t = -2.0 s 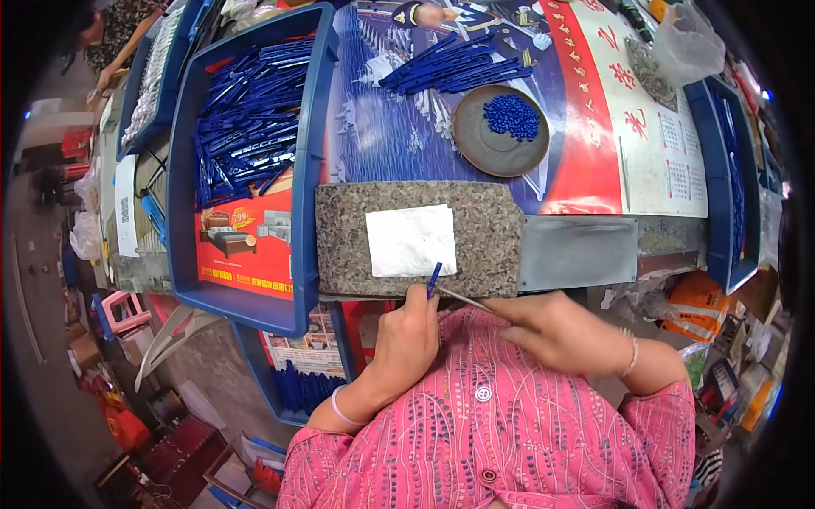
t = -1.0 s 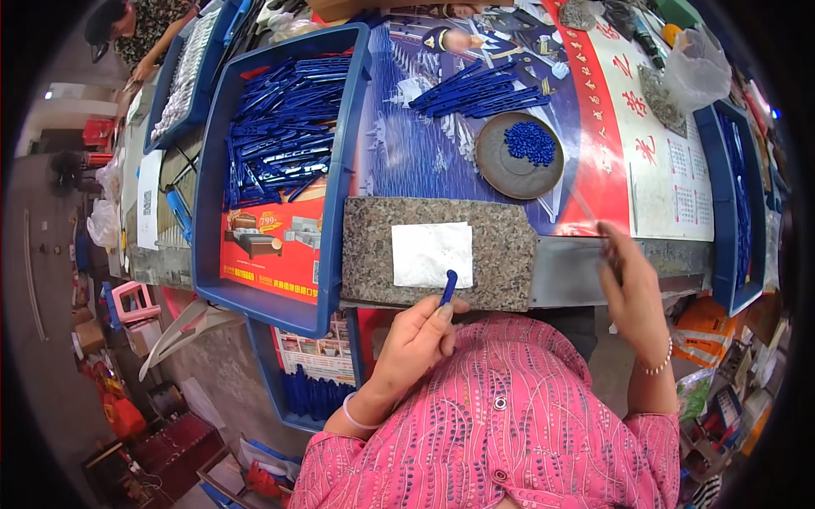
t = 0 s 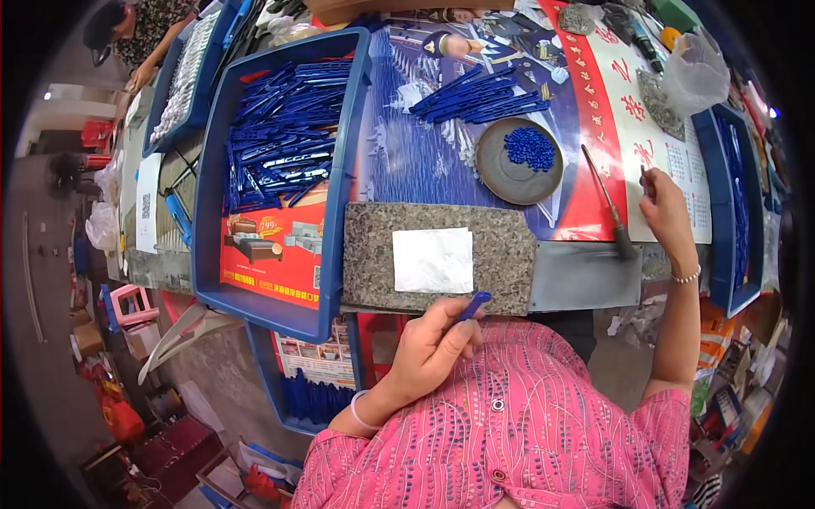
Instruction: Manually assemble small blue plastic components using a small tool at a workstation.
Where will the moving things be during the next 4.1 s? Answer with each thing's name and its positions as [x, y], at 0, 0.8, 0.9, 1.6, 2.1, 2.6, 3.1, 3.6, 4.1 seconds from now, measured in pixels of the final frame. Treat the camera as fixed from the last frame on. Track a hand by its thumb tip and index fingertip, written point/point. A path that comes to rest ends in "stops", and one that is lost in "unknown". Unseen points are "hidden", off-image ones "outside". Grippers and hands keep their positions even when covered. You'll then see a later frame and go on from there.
blue plastic stick with curved tip: [467, 312] [461, 305] [460, 304] [474, 301] [478, 293] [470, 308] [472, 296] [475, 301] [482, 306]
slim silver metal tool: [643, 182] [518, 318] [518, 316] [568, 306] [501, 303] [518, 315] [511, 302] [510, 301] [517, 303]
left hand: [469, 326]/[475, 312] [450, 311]/[477, 307] [447, 309]/[475, 304] [470, 313]/[486, 300] [473, 312]/[488, 294] [470, 319]/[478, 300] [465, 305]/[486, 298] [475, 313]/[483, 299] [480, 320]/[486, 300]
right hand: [649, 192]/[649, 182] [520, 337]/[516, 310] [520, 336]/[514, 308] [566, 343]/[579, 315] [508, 332]/[518, 322] [525, 334]/[525, 309] [524, 322]/[522, 299] [523, 321]/[522, 301] [537, 328]/[532, 304]

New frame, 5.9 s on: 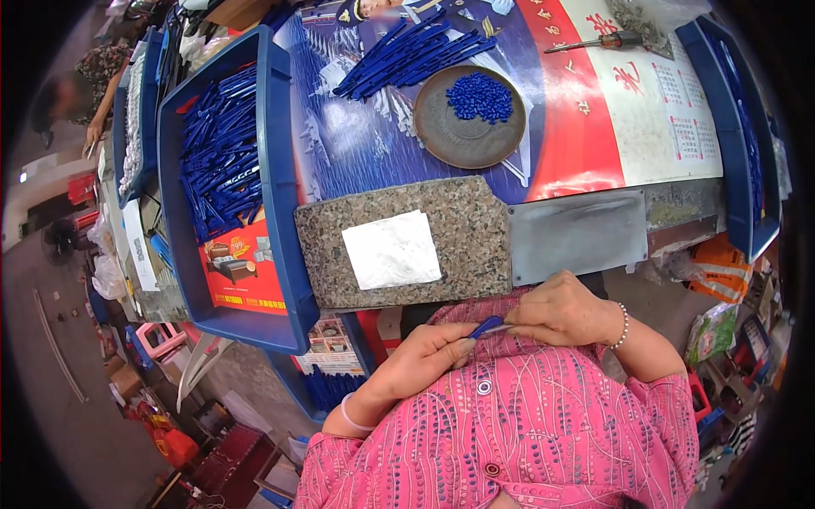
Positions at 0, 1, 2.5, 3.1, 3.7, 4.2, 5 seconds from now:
blue plastic stick with curved tip: [480, 331] [439, 328] [443, 312] [443, 301] [450, 318] [469, 306] [451, 287]
slim silver metal tool: [503, 328] [538, 270] [441, 373] [439, 361] [490, 299] [529, 244] [493, 291]
left hand: [474, 344]/[488, 331] [441, 345]/[455, 327] [446, 375]/[469, 319] [462, 360]/[463, 322] [449, 355]/[477, 308] [467, 316]/[463, 293] [452, 303]/[449, 281]
right hand: [517, 333]/[516, 322] [528, 279]/[519, 270] [426, 389]/[412, 372] [430, 380]/[426, 365] [482, 291]/[462, 280] [489, 272]/[483, 270] [519, 304]/[505, 283]

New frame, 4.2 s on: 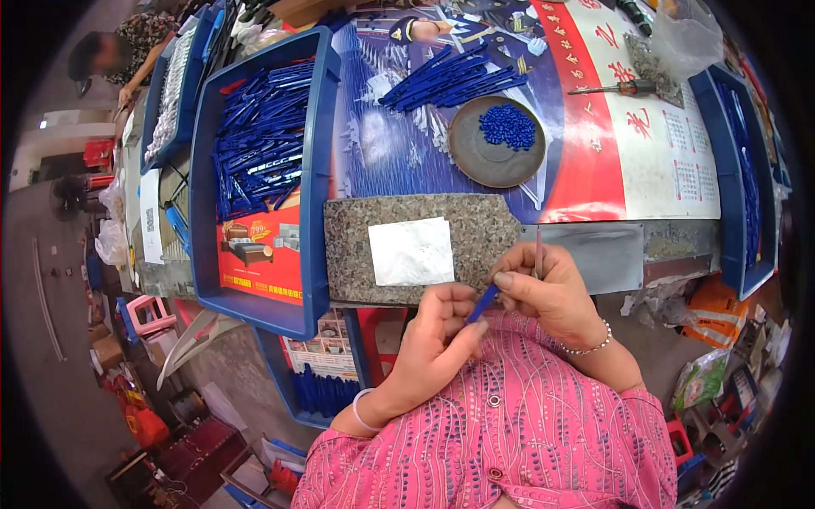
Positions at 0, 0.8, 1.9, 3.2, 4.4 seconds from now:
blue plastic stick with curved tip: [479, 309] [462, 293] [467, 287] [471, 305] [478, 305]
slim silver metal tool: [539, 257] [502, 297] [493, 290] [497, 315] [497, 301]
left hand: [476, 318]/[474, 298] [463, 307]/[462, 287] [463, 302]/[466, 290] [463, 308]/[471, 305] [475, 315]/[477, 312]
right hand: [502, 277]/[496, 277] [524, 312]/[514, 290] [524, 310]/[510, 289] [530, 319]/[516, 305] [533, 314]/[517, 295]

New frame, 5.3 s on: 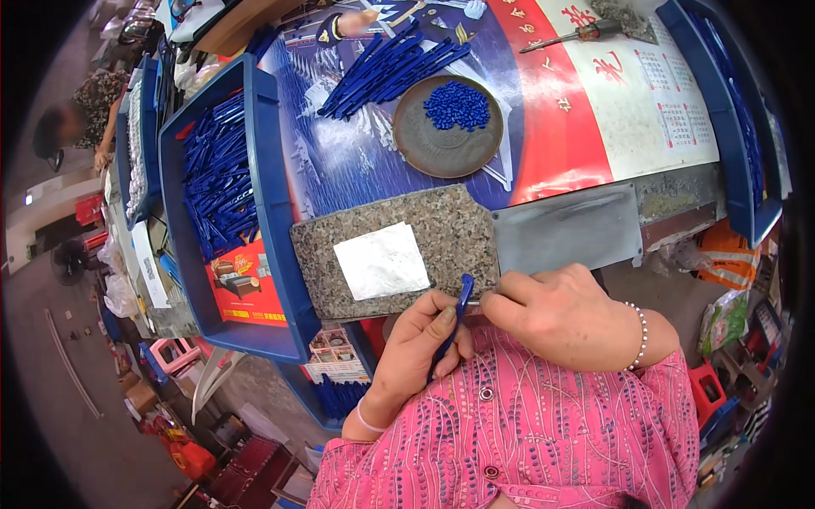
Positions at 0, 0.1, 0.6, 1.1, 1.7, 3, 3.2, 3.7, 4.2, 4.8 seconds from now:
blue plastic stick with curved tip: [458, 313] [457, 314] [459, 327] [455, 323] [462, 328] [464, 325] [461, 326] [467, 329] [477, 341] [464, 323]
slim silver metal tool: [476, 303] [475, 305] [496, 308] [478, 312] [483, 314] [487, 311] [489, 312] [491, 313] [526, 348] [506, 299]
left hand: [446, 308]/[459, 315] [448, 311]/[460, 316] [451, 317]/[468, 325] [446, 313]/[461, 321] [455, 318]/[467, 326] [453, 314]/[470, 323] [451, 314]/[468, 322] [460, 315]/[472, 327] [470, 323]/[472, 340] [457, 311]/[473, 321]
right hand: [520, 321]/[499, 306] [521, 318]/[502, 304] [527, 307]/[519, 299] [520, 318]/[512, 307] [519, 318]/[515, 308] [523, 319]/[515, 307] [527, 321]/[518, 307] [527, 318]/[519, 306] [535, 322]/[527, 313] [533, 300]/[524, 294]

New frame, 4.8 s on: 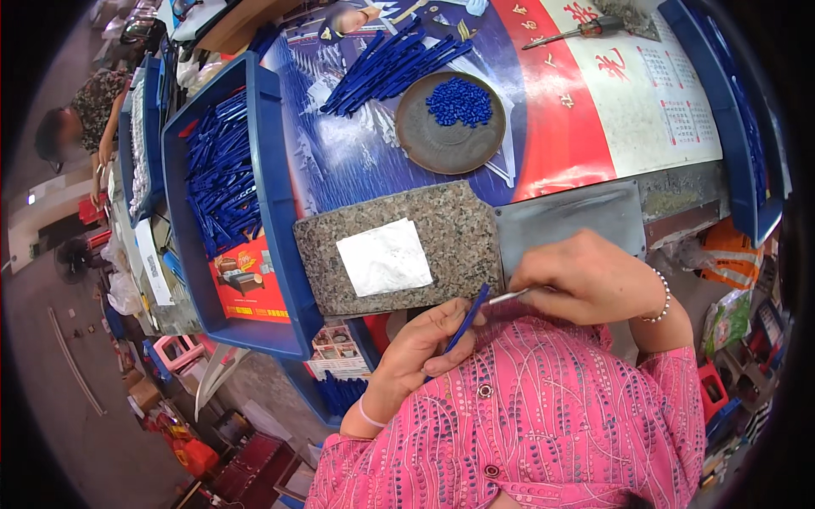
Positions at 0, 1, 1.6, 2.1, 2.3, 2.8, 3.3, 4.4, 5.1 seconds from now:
blue plastic stick with curved tip: [467, 321] [435, 300] [445, 293] [444, 283] [425, 326] [405, 328] [455, 283] [459, 297] [458, 299]
dark-handled screwdriver: [576, 33] [576, 33] [576, 33] [576, 33] [576, 33] [586, 15] [502, 225] [496, 249] [477, 246]
slim silver metal tool: [509, 296] [597, 82] stops
left hand: [460, 308]/[476, 318] [425, 336]/[457, 310] [456, 359]/[465, 311] [465, 352]/[471, 296] [407, 372]/[461, 318] [384, 363]/[443, 342] [457, 296]/[473, 304] [457, 313]/[448, 295] [447, 311]/[464, 302]
right hand: [536, 299]/[527, 292] [473, 351]/[455, 320] [438, 365]/[427, 351] [449, 340]/[437, 341] [562, 139]/[542, 118] [586, 22]/[577, 13] [507, 252]/[497, 239] [488, 281]/[484, 259] [468, 276]/[464, 259]

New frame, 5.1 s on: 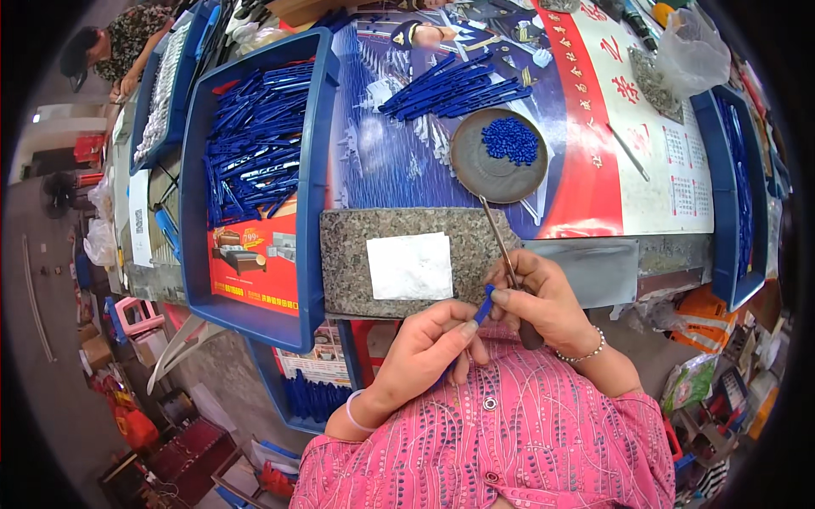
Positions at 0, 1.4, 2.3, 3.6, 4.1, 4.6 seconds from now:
blue plastic stick with curved tip: [480, 316] [427, 314] [420, 298] [447, 303] [436, 281] [434, 293]
dark-handled screwdriver: [509, 270] [535, 154] [553, 190] [495, 285] [500, 282] [504, 281]
left hand: [468, 325]/[482, 320] [426, 321]/[430, 305] [420, 308]/[424, 286] [443, 317]/[417, 265] [434, 297]/[426, 259] [435, 310]/[437, 279]
right hand: [495, 295]/[492, 280] [539, 180]/[539, 167] [531, 223]/[542, 215] [498, 299]/[493, 297] [502, 302]/[496, 296] [508, 304]/[504, 295]

